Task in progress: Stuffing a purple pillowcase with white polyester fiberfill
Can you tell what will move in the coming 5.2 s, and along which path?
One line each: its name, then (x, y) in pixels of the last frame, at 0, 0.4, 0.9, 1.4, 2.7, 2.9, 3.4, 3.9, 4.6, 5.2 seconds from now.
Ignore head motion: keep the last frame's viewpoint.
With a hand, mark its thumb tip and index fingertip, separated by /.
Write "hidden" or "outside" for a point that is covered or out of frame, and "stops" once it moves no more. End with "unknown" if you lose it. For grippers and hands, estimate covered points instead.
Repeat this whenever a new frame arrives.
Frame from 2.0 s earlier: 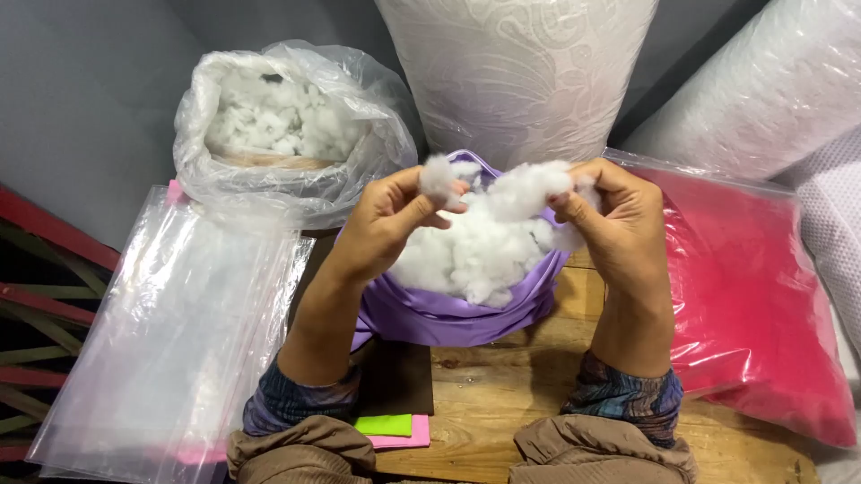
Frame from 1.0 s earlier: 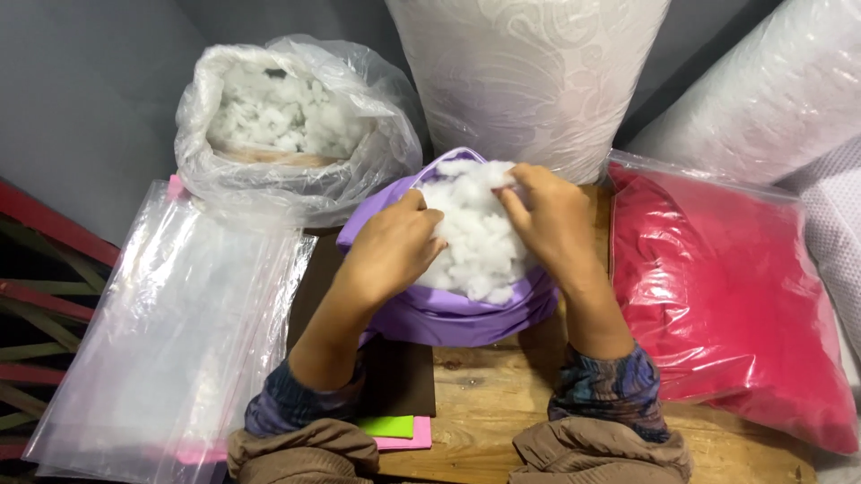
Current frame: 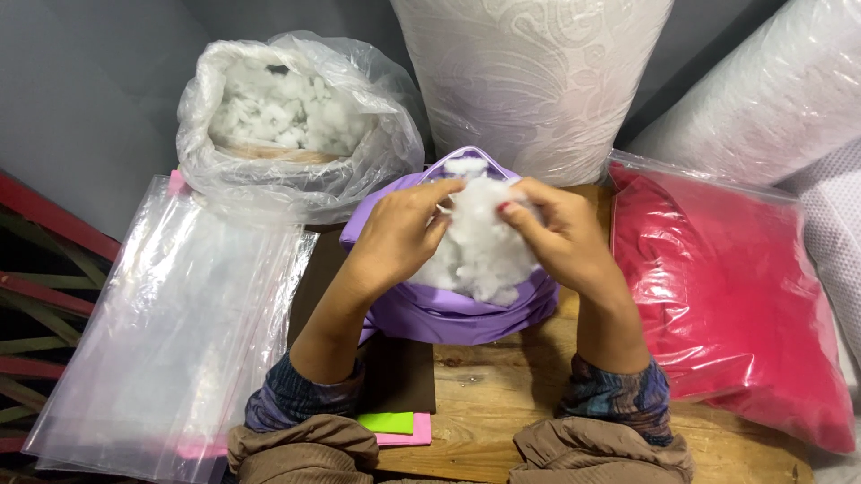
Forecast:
left hand: (443, 219)/(466, 184) (431, 195)/(437, 153) (445, 205)/(454, 182) (461, 231)/(461, 219) (447, 206)/(448, 182) (447, 212)/(456, 183) (415, 249)/(409, 235) (424, 246)/(425, 220) (462, 261)/(462, 197) (298, 84)/(276, 49)
right hand: (499, 203)/(497, 212) (525, 192)/(524, 218) (528, 193)/(514, 215) (478, 211)/(478, 192) (509, 221)/(511, 171) (501, 284)/(476, 220) (497, 256)/(481, 235) (505, 265)/(485, 199) (463, 232)/(462, 191) (356, 176)/(340, 138)

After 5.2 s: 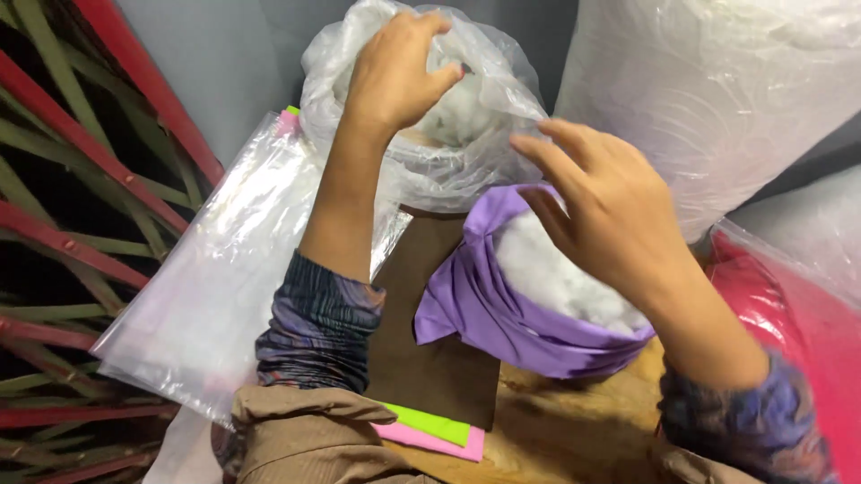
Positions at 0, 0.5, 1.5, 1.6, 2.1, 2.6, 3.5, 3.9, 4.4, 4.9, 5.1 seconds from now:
clump of white fiberfill: hidden (466, 109) (589, 179) (615, 195) (626, 233) (652, 243) (661, 263) (641, 250) (643, 250) (636, 235) (649, 248)
left hand: (460, 67)/(447, 25) (473, 131)/(472, 103) (575, 186)/(591, 166) (587, 203)/(602, 186) (613, 204)/(601, 181) (648, 272)/(641, 213) (618, 282)/(653, 205) (620, 264)/(639, 193) (622, 244)/(618, 196) (623, 237)/(622, 197) (618, 236)/(622, 180)
right hand: (520, 185)/(521, 142) (486, 120)/(483, 93) (594, 224)/(623, 161) (619, 231)/(651, 181) (654, 289)/(669, 259) (742, 263)/(768, 246) (728, 291)/(732, 281) outside (744, 340)/(788, 232) (714, 289)/(727, 273) (756, 329)/(775, 319)

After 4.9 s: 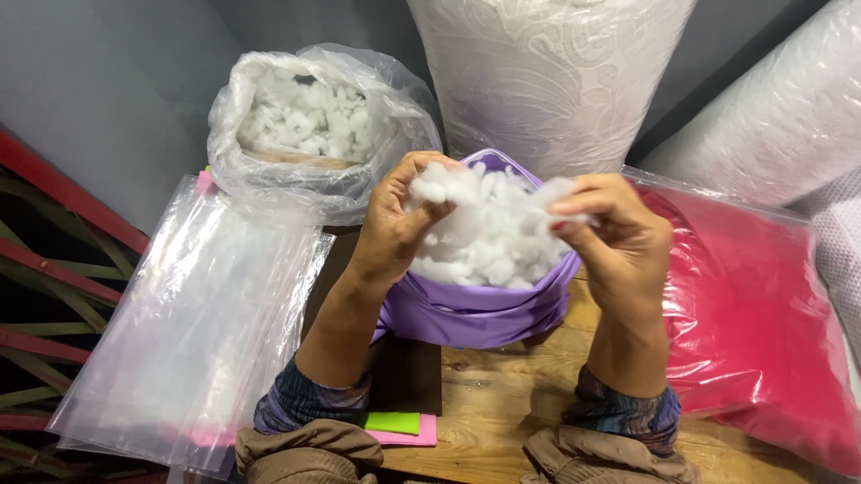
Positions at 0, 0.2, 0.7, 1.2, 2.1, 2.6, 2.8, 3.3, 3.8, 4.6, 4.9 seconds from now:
clump of white fiberfill: (474, 195) (486, 203) (487, 211) (483, 202) (561, 194) (517, 202) (511, 224) (644, 210) (478, 212) (483, 213) (490, 205)
left hand: (459, 199)/(458, 166) (461, 199)/(457, 152) (480, 214)/(470, 199) (457, 197)/(447, 171) (431, 185)/(415, 162) (474, 241)/(468, 175) (494, 243)/(495, 180) (421, 191)/(419, 188) (463, 226)/(467, 215) (477, 256)/(471, 159) (462, 222)/(461, 163)
right hand: (547, 223)/(556, 207) (580, 247)/(597, 235) (517, 227)/(515, 216) (569, 235)/(570, 226) (608, 222)/(615, 207) (540, 215)/(557, 214) (526, 248)/(535, 243) (664, 223)/(676, 229) (494, 225)/(489, 216) (505, 211)/(506, 205) (554, 195)/(563, 186)

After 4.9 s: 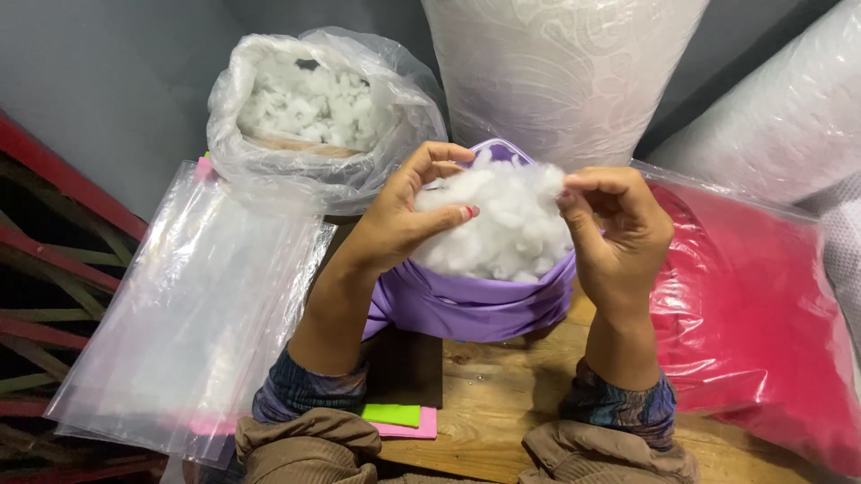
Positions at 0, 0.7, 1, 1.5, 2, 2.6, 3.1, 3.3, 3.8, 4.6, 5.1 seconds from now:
clump of white fiberfill: (498, 198) (540, 196) (500, 198) (494, 191) (484, 187) (492, 188) (471, 204) (468, 192) (526, 187) (540, 189) (505, 197)
left hand: (468, 215)/(469, 154) (470, 232)/(471, 138) (458, 182)/(450, 134) (496, 197)/(490, 159) (476, 199)/(472, 160) (468, 206)/(472, 166) (489, 208)/(485, 155) (481, 195)/(474, 149) (489, 208)/(485, 176) (468, 190)/(464, 166) (474, 189)/(467, 170)
right hand: (564, 188)/(574, 180) (558, 185)/(563, 179) (533, 203)/(527, 183) (502, 196)/(515, 192) (574, 178)/(560, 163) (550, 205)/(545, 193) (486, 254)/(470, 240) (480, 226)/(466, 216) (564, 182)/(571, 168) (595, 184)/(606, 178) (513, 212)/(523, 214)

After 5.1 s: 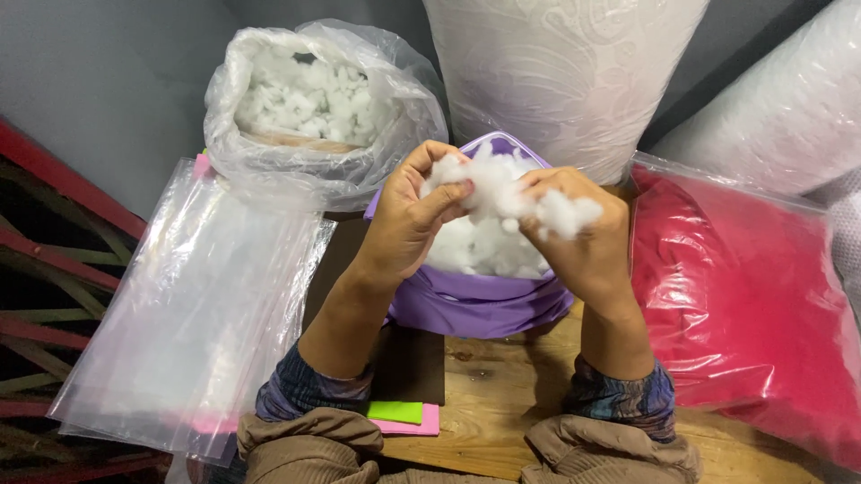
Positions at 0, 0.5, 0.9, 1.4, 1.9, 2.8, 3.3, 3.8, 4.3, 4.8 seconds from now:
clump of white fiberfill: (504, 191) (502, 201) (519, 195) (527, 214) (536, 189) hidden hidden hidden hidden hidden
left hand: (472, 183)/(465, 163) (489, 202)/(479, 170) (476, 191)/(490, 160) (488, 211)/(497, 196) (481, 190)/(487, 147) (465, 243)/(458, 219) (490, 214)/(485, 155) (460, 227)/(458, 190) (472, 217)/(470, 176) (321, 90)/(298, 53)
right hand: (512, 206)/(522, 208) (492, 232)/(492, 159) (505, 198)/(522, 189) (507, 212)/(511, 203) (520, 197)/(534, 165) (471, 269)/(466, 221) (502, 270)/(492, 194) (464, 227)/(471, 191) (483, 222)/(485, 178) (367, 160)/(342, 115)

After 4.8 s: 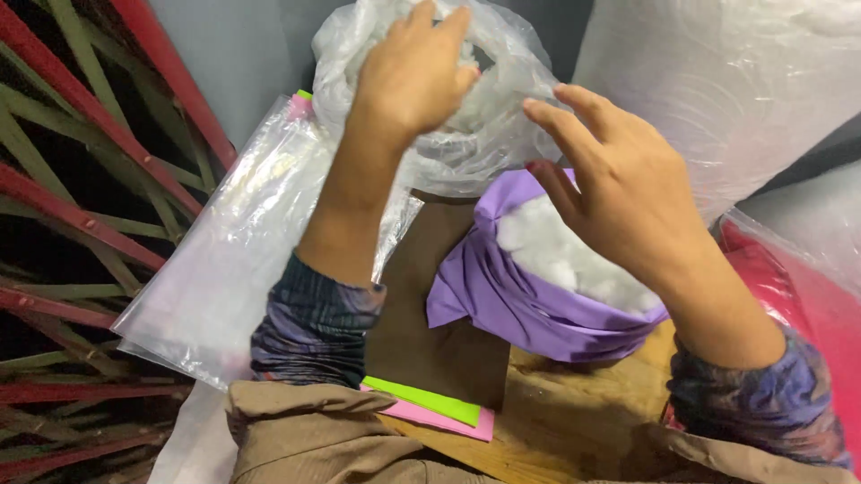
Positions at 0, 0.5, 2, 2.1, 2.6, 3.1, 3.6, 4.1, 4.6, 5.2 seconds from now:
clear plastic bag of fiberfill: (437, 94) (439, 90) hidden (448, 90) (462, 147) (443, 107) (455, 53) stops
clump of white fiberfill: hidden hidden hidden hidden hidden (414, 96) (632, 168) (633, 211) (631, 219) (624, 222)
left hand: (476, 68)/(462, 21) (417, 88)/(406, 79) unknown
right hand: (534, 159)/(533, 108) (461, 104)/(469, 82) unknown

